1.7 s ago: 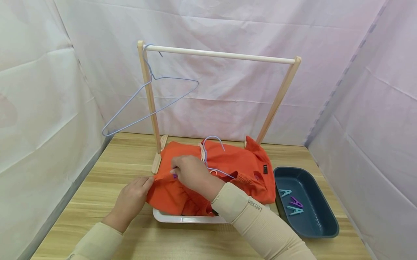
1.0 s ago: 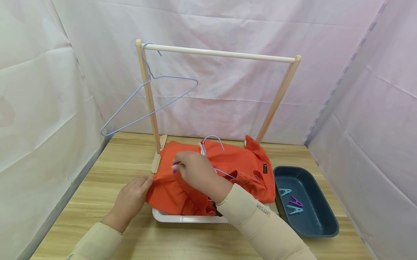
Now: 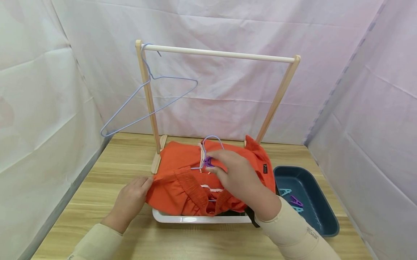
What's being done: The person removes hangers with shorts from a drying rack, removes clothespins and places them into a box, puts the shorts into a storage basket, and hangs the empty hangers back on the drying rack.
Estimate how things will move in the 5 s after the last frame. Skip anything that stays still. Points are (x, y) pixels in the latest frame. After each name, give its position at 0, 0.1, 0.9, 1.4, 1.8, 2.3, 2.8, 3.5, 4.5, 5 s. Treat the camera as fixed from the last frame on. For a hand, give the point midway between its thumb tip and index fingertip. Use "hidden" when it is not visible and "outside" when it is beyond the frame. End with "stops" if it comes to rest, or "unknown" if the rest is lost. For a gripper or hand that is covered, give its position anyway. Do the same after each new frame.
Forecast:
purple clothespin: (208, 162) (213, 163) (256, 160) (277, 169) (288, 182) (294, 196) (295, 202) (297, 208) hidden hidden
right hand: (207, 165) (213, 166) (256, 163) (275, 171) (285, 185) (292, 199) (296, 210) (300, 218) stops

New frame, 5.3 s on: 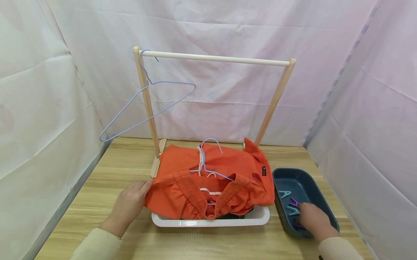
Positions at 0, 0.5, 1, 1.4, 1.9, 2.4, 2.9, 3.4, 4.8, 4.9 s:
light blue wire hanger: (202, 181) (202, 181) (202, 181) (202, 181) (202, 181) (202, 181) (204, 178) (206, 178) (215, 176) (215, 176)
left hand: (147, 187) (147, 187) (147, 186) (147, 187) (146, 186) (146, 185) (147, 183) (150, 183) (189, 176) (189, 178)
right hand: (301, 218) (296, 195) (280, 180) (264, 178) (247, 179) (236, 183) (233, 185) (236, 185) (245, 179) (245, 179)

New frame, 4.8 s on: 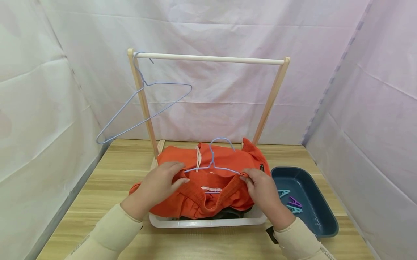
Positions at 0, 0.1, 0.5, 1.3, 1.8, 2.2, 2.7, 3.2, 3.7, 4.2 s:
light blue wire hanger: (212, 176) (212, 176) (213, 175) (220, 171) (224, 169) (228, 169) (231, 168) (235, 166) (235, 164) (237, 160)
left hand: (186, 177) (186, 178) (183, 178) (174, 171) (169, 171) (163, 171) (156, 168) (149, 169) (153, 170) (158, 174)
right hand: (242, 178) (242, 178) (243, 178) (249, 175) (253, 173) (256, 172) (259, 172) (261, 173) (262, 172) (264, 170)

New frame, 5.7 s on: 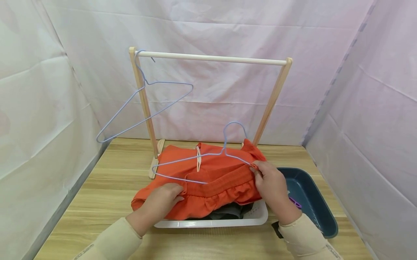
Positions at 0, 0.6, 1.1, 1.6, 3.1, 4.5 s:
light blue wire hanger: (220, 165) (215, 167) (215, 168) (211, 171) (197, 167) (167, 159)
left hand: (182, 200) (184, 199) (174, 178) (175, 173) (160, 164) (123, 160)
right hand: (252, 168) (248, 170) (247, 170) (243, 171) (243, 174) (249, 178)

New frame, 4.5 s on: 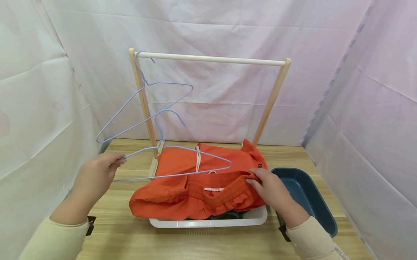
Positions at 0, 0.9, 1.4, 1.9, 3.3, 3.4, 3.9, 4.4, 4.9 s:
light blue wire hanger: (166, 159) (158, 145) (160, 135) (164, 124) (174, 97) (174, 96) (178, 96) (179, 98) (179, 100)
left hand: (123, 161) (117, 155) (117, 149) (123, 136) (141, 103) (142, 101) (148, 100) (150, 101) (151, 106)
right hand: (248, 179) (239, 198) (235, 204) (234, 205) (234, 202) (235, 201) (242, 195) (253, 188) (263, 195)

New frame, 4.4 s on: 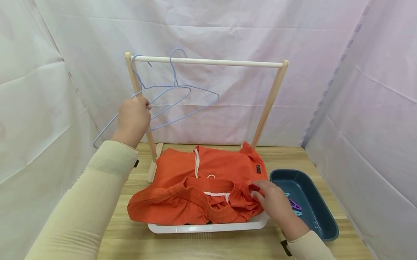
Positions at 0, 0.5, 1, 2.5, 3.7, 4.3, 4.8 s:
left hand: (147, 105) (148, 109) (149, 111) (148, 128) (155, 164) (160, 163) (163, 166)
right hand: (253, 190) (263, 197) (263, 205) (261, 208) (261, 167) (248, 163) (247, 162)

